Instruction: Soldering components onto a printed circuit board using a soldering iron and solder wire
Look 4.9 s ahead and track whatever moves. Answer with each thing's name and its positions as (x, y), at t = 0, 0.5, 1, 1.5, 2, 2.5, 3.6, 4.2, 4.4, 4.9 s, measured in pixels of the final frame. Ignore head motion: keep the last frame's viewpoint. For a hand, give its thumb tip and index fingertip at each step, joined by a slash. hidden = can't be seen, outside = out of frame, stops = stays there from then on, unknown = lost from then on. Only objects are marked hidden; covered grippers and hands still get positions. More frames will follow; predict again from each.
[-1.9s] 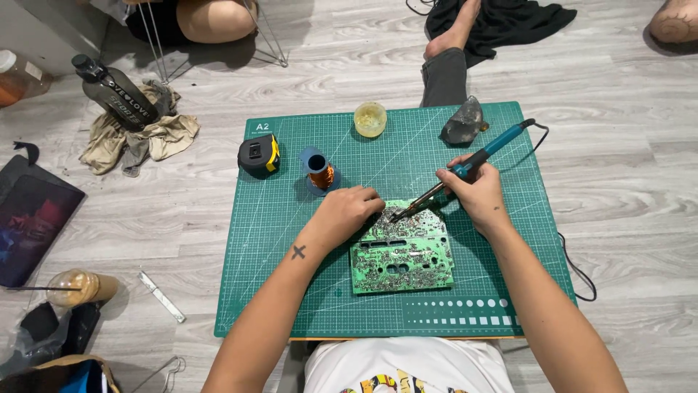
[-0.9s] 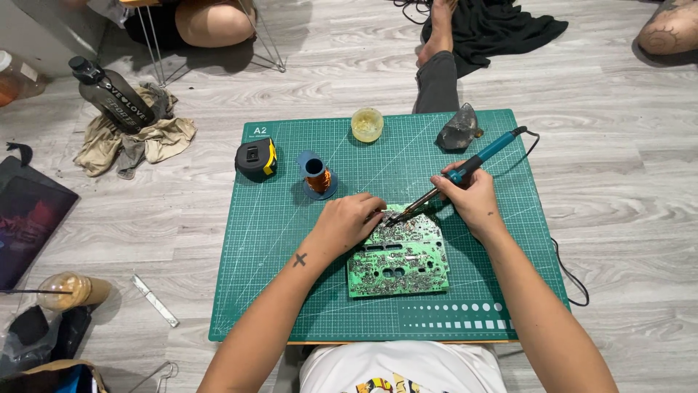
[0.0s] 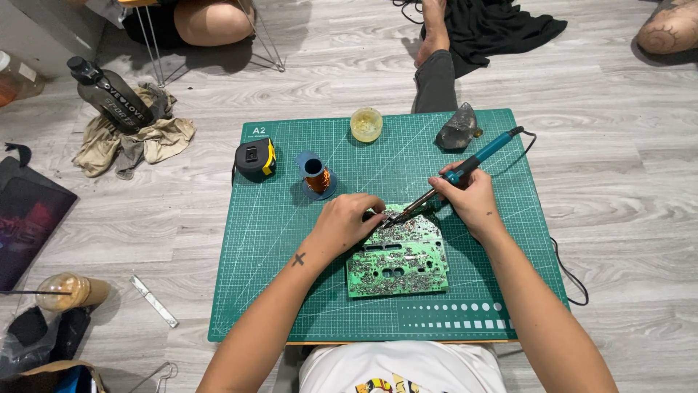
teal and black soldering iron: (456, 176) (457, 175) (458, 176) (456, 178) (457, 178) (464, 178) (461, 181) (466, 182) (468, 180) (473, 177)
left hand: (379, 217)/(378, 213) (379, 219)/(379, 213) (378, 220)/(379, 214) (375, 218)/(377, 209) (373, 214)/(379, 211) (374, 213)/(371, 213) (378, 219)/(369, 220) (378, 210)/(372, 212) (376, 207)/(369, 209) (375, 203)/(370, 205)
right hand: (431, 182)/(441, 173) (433, 179)/(443, 173) (432, 180)/(443, 175) (431, 183)/(441, 176) (433, 182)/(439, 180) (437, 179)/(443, 180) (436, 182)/(443, 184) (441, 180)/(447, 183) (441, 177)/(447, 181) (449, 173)/(455, 176)

